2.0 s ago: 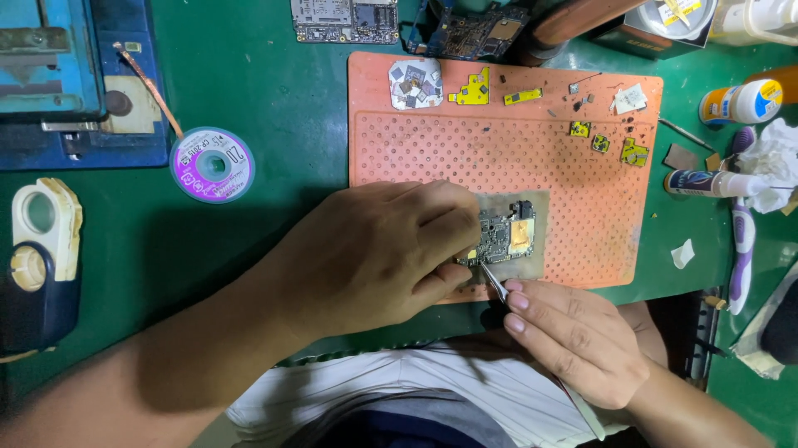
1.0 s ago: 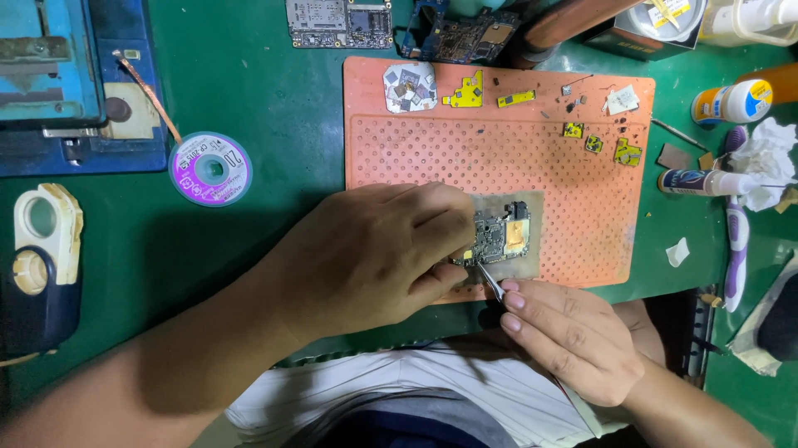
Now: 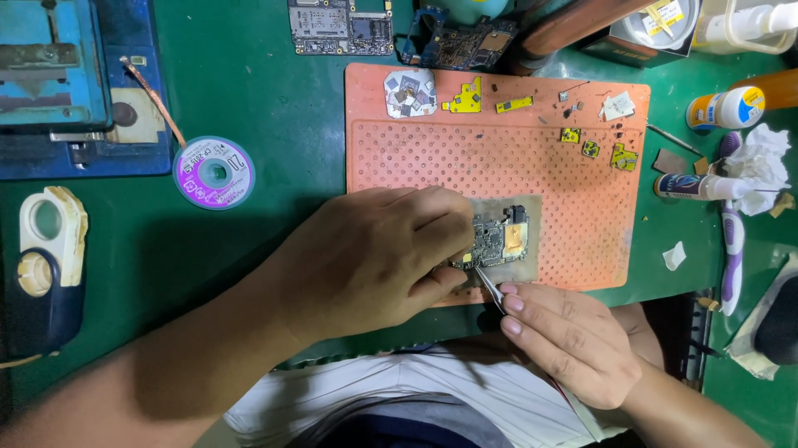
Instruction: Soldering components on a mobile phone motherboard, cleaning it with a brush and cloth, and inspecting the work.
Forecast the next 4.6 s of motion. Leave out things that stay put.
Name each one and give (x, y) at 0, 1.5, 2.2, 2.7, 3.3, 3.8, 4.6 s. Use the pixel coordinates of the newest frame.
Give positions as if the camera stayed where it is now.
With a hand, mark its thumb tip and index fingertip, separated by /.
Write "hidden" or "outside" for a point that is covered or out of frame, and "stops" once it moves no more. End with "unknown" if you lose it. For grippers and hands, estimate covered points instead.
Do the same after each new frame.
phone motherboard with copper shield: (493, 239) (539, 290) (547, 291) (530, 287) (530, 287) (563, 297) outside
metal tweezers: (534, 341) outside outside outside stops
small red wire spool: hidden (383, 168) (320, 119) stops
cream and black folding magnifier: (47, 270) (47, 270) (47, 270) (64, 236) outside outside outside
left hand: (456, 273)/(448, 247) (430, 203)/(406, 193) (520, 341)/(502, 273) (86, 315)/(66, 283) outside (532, 339)/(581, 264) unknown
right hand: (513, 332)/(510, 321) (620, 398)/(592, 367) (780, 236)/outside (743, 284)/(761, 242) outside outside outside

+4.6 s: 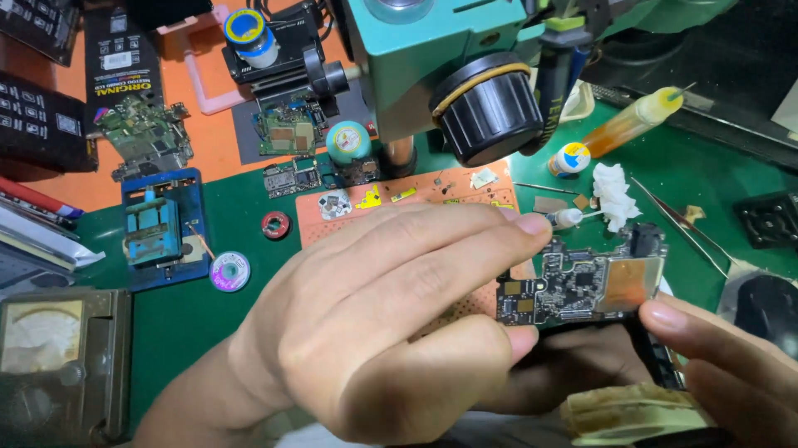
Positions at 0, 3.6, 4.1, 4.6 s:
phone motherboard with copper shield: (581, 281) (586, 251) (569, 240) (561, 245)
cream and black folding magnifier: (630, 417) (643, 371) hidden hidden
left hand: (533, 318)/(472, 326) (477, 305)/(454, 293) (472, 324)/(441, 316) (493, 309)/(448, 304)
right hand: (605, 353)/(596, 283) (542, 206)/(513, 182) unknown

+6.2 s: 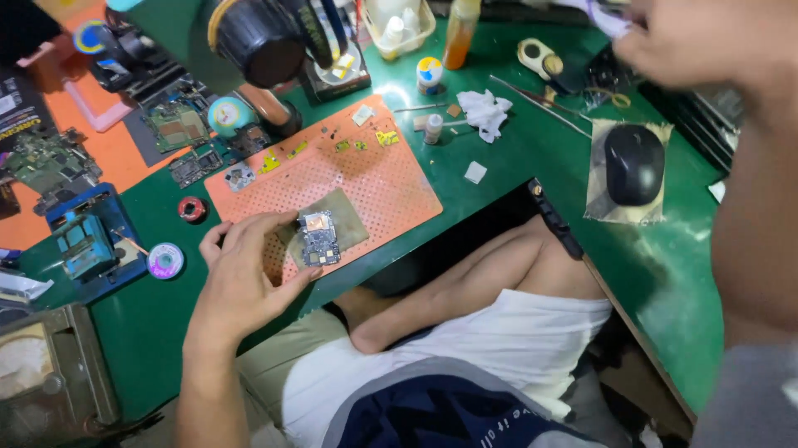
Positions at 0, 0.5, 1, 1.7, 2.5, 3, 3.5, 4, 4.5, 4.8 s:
phone motherboard with copper shield: (319, 238) (307, 233) (260, 243) (263, 257) (273, 249) (272, 252) (273, 256) (271, 257) (273, 259) (270, 252)
purple and white toothbrush: (601, 15) hidden hidden (321, 239) (331, 267) (323, 273) (320, 276) (314, 272) stops
left hand: (317, 271)/(294, 220) (311, 268)/(260, 221) (287, 264)/(206, 231) (290, 278)/(213, 248) (302, 278)/(225, 237) stops

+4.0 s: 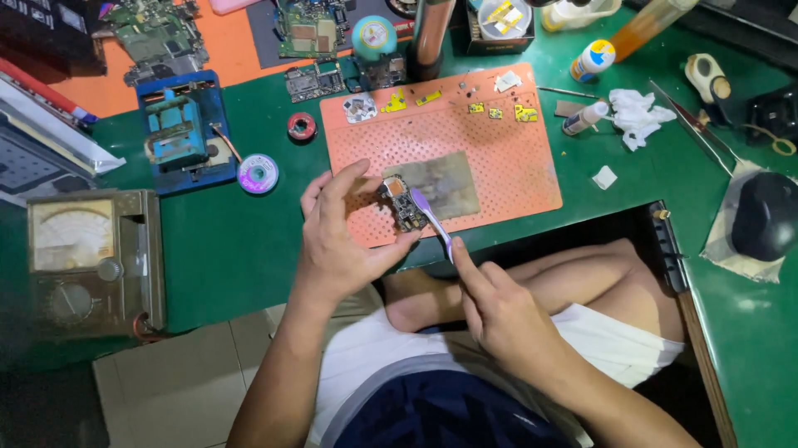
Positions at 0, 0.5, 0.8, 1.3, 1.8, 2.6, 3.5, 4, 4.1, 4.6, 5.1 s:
right hand: (464, 290)/(455, 235) (463, 290)/(455, 236) (457, 290)/(454, 243) (453, 292)/(450, 242) (453, 296)/(450, 245) (462, 290)/(451, 244) (461, 282)/(451, 230) (463, 285)/(449, 227) (472, 292)/(457, 234) (457, 301)/(453, 245) (449, 300)/(450, 245)

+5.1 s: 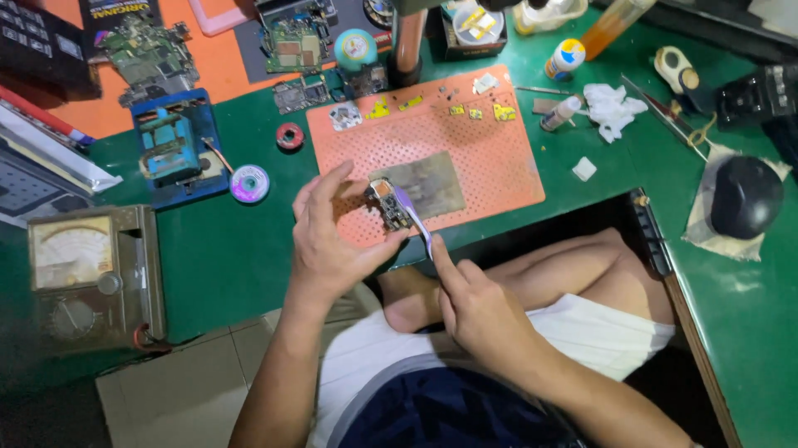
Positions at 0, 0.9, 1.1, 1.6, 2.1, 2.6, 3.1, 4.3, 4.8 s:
phone motherboard with copper shield: (390, 204) (392, 225) (404, 224) (782, 64) (704, 63) (717, 108) (677, 88) (636, 104) (640, 100)
purple and white toothbrush: (424, 230) (732, 67) (727, 111) stops
crumpled white tissue: (612, 109) (604, 106) (646, 85) (739, 83) (637, 97) (661, 99) (765, 45) (747, 80) outside
left hand: (405, 237)/(350, 170) (393, 260)/(321, 200) (403, 267)/(328, 189) (675, 173)/outside (642, 153)/outside (635, 195)/outside (605, 174)/outside (615, 163)/outside (588, 164)/outside
right hand: (440, 295)/(436, 242) (619, 121)/(613, 92) (651, 96)/(647, 86) (770, 114)/(768, 78) (635, 110)/(621, 89) (682, 92)/(653, 66) outside/(784, 0) (758, 189)/(675, 134) outside

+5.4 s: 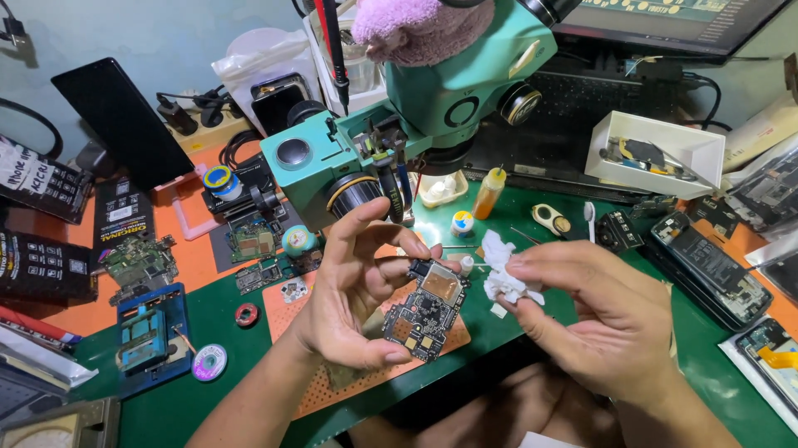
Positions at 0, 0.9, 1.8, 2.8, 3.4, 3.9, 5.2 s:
phone motherboard with copper shield: (425, 309) (432, 307) (419, 309) (426, 305) (426, 307) (423, 310) (440, 315)
crumpled white tissue: (505, 274) (476, 273) (467, 292) (470, 296) (470, 303) (467, 310) (526, 307)
left hand: (402, 350)/(386, 202) (412, 346)/(395, 197) (394, 330)/(398, 190) (399, 314)/(426, 202) (395, 312)/(431, 205) (391, 318)/(429, 205) (404, 340)/(424, 206)
right hand: (511, 293)/(517, 271) (492, 314)/(481, 295) (468, 339)/(460, 317) (468, 337)/(465, 319) (465, 341)/(462, 325) (461, 342)/(457, 331) (537, 319)/(550, 303)

